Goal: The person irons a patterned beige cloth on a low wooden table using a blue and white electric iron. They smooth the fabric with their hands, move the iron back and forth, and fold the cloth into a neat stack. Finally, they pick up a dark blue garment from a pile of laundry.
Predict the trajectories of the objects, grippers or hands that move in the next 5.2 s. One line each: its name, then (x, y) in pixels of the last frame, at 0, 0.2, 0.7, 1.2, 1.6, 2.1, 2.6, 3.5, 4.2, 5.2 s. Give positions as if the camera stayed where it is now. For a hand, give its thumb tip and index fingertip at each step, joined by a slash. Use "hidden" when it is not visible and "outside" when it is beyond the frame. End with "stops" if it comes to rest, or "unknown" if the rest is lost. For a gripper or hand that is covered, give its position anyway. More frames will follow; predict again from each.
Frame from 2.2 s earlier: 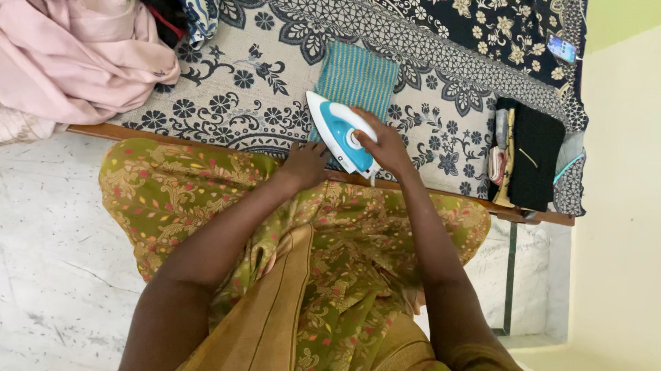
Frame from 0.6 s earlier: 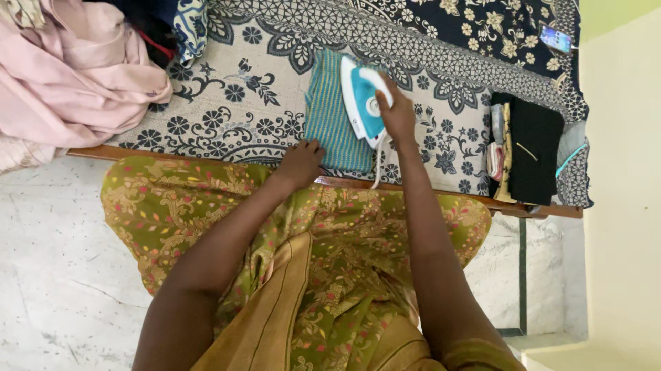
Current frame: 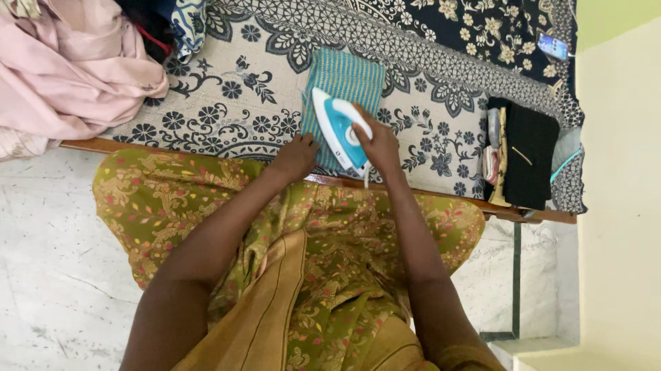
blue and white electric iron: (342, 130) (393, 110) (424, 134) stops
folded teal striped cloth: (344, 91) (344, 91) (346, 118) (415, 119) (564, 151) (545, 169) (548, 169) (534, 164) stops
beige leaf-patterned cloth: (19, 7) (19, 7) (19, 7) hidden hidden hidden hidden outside outside (174, 65)
left hand: (315, 166)/(315, 148) (316, 164)/(318, 148) (311, 151)/(309, 119) (315, 145)/(309, 121) (302, 141)/(305, 130) (307, 139)/(309, 129) (312, 137)/(313, 129) outside outside unknown
right hand: (352, 125)/(356, 104) (404, 103)/(416, 91) (372, 109)/(377, 111) (407, 113)/(414, 102) (550, 146)/(558, 133) (545, 167)/(557, 162) (525, 146)/(555, 137) (326, 164)/(328, 143) (322, 163)/(323, 142) (369, 24)/(365, 19)

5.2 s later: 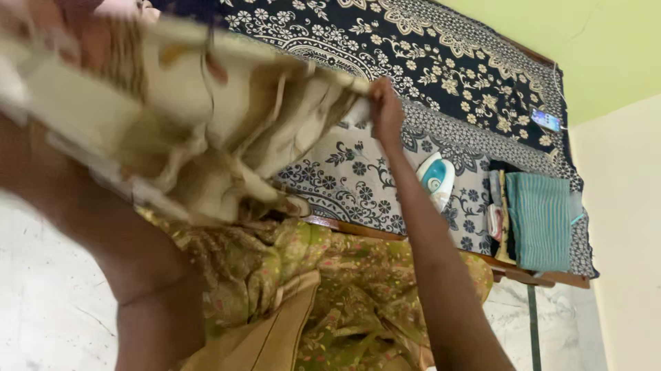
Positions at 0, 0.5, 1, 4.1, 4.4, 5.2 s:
blue and white electric iron: (436, 180) (436, 180) (428, 176) (460, 214) (460, 214) (440, 178)
beige leaf-patterned cloth: (212, 118) (368, 62) (349, 100) (401, 113) (397, 129) (382, 119)
right hand: (373, 89)/(370, 86) (560, 108)/(559, 108) (439, 169)/(448, 164) (642, 179)/(647, 176) (510, 204)/(523, 197) (449, 202)/(481, 192)

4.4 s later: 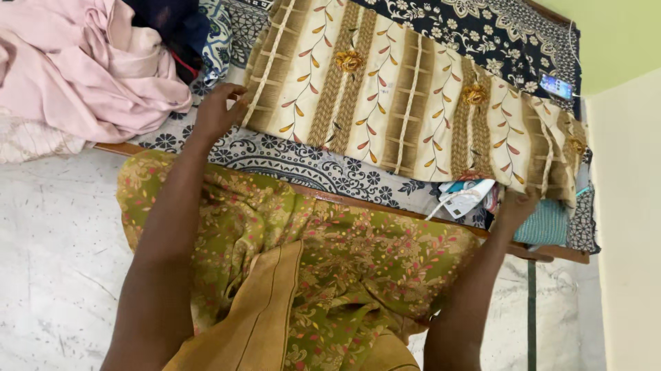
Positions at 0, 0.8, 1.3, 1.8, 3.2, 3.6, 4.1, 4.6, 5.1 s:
blue and white electric iron: (465, 196) (449, 152) (302, 91) (378, 124) (332, 131) (315, 129) (359, 113) (335, 117) (384, 102)
beige leaf-patterned cloth: (408, 101) (388, 90) (396, 89) (397, 86) (408, 117) (404, 114) (404, 111) (395, 105) (406, 100)
left hand: (243, 108)/(240, 96) (245, 110)/(230, 108) (239, 116)/(231, 119) (229, 120)/(224, 121) (259, 153)/(255, 144) (259, 155)/(255, 143) (249, 159)/(248, 153) (256, 153)/(246, 143) (255, 133)/(250, 125)
right hand: (520, 184)/(534, 177) (457, 177)/(491, 168) (314, 103)/(328, 75) (384, 128)/(402, 113) (427, 194)/(427, 187) (306, 130)/(323, 101) (368, 115)/(377, 90) (341, 126)/(348, 99) (388, 100)/(398, 74)

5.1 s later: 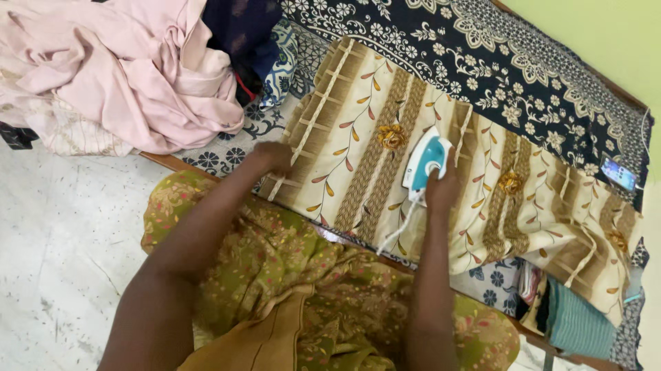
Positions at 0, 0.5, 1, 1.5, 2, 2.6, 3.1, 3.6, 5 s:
blue and white electric iron: (427, 163) (441, 158) (441, 160) (442, 161) (437, 163) (366, 158) (387, 174) (386, 171) (378, 88)
beige leaf-patterned cloth: (454, 173) (472, 162) (470, 164) (474, 165) (468, 168) (446, 175) (442, 172) (435, 170) (435, 170)
left hand: (290, 169)/(286, 159) (334, 50)/(328, 42) (345, 58)/(342, 49) (337, 33)/(335, 23) (296, 160)/(294, 150) (281, 185)/(285, 168) (267, 184)/(265, 174) (315, 190)/(310, 154) (306, 191)/(310, 153)
right hand: (433, 166)/(450, 143) (450, 166)/(468, 143) (451, 166)/(469, 142) (451, 170)/(471, 147) (444, 174)/(469, 156) (371, 168)/(394, 148) (391, 186)/(410, 169) (387, 184)/(406, 168) (380, 84)/(398, 67)

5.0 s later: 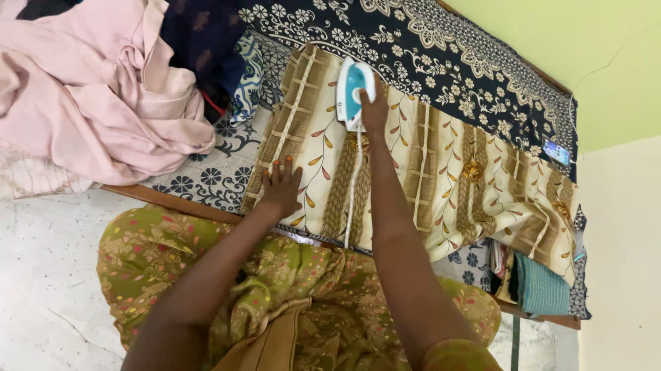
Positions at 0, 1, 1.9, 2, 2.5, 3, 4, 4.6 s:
blue and white electric iron: (355, 93) (370, 157) (328, 197) (359, 197) (433, 209) (433, 202) (447, 201) (310, 172)
beige leaf-patterned cloth: (421, 165) (421, 165) (421, 165) (421, 165) (436, 165) (435, 158) (432, 167) (425, 170)
left hand: (300, 207)/(298, 167) (293, 200)/(274, 157) (274, 168)/(261, 152) (274, 167)/(262, 152) (292, 152)/(280, 129) (308, 126)/(309, 101) (286, 120)/(287, 88) (268, 184)/(262, 174)
right hand: (361, 91)/(377, 73) (377, 162)/(391, 143) (337, 205)/(351, 179) (368, 209)/(383, 185) (440, 211)/(459, 202) (440, 205)/(457, 197) (454, 206)/(471, 196) (317, 177)/(331, 153)

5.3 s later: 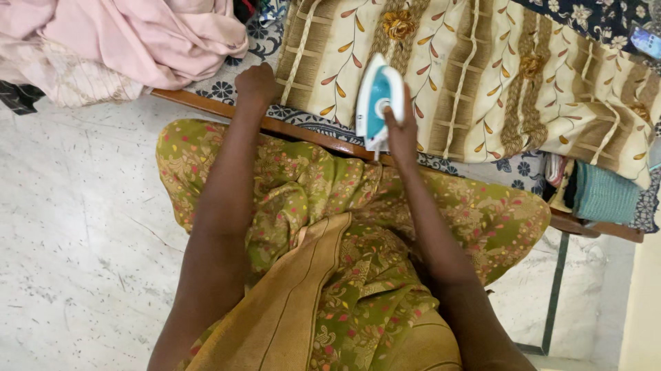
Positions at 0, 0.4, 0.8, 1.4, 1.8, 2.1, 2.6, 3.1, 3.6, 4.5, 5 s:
blue and white electric iron: (379, 100) (319, 64) (473, 68) (365, 102) (448, 90) (438, 88) (439, 88) (469, 111) (360, 77) (529, 116) (529, 116)
beige leaf-patterned cloth: (465, 77) (476, 66) (500, 65) (479, 71) (489, 73) (484, 75) (477, 73) (487, 69) (474, 73) (481, 78) (485, 80)
left hand: (275, 83)/(265, 76) (272, 82)/(263, 74) (270, 83)/(262, 71) (314, 124)/(312, 103) (312, 112)/(312, 103) (310, 116)/(308, 104) (312, 127)/(310, 86) (283, 103)/(289, 94) (267, 113)/(273, 102) (271, 87)/(250, 83) (308, 13)/outside
right hand: (385, 107)/(406, 83) (329, 71)/(339, 38) (477, 69)/(501, 54) (372, 105)/(380, 80) (452, 91)/(466, 75) (447, 91)/(459, 75) (443, 87)/(458, 74) (480, 104)/(485, 98) (364, 83)/(377, 54) (287, 127)/(287, 93) (313, 122)/(311, 111)

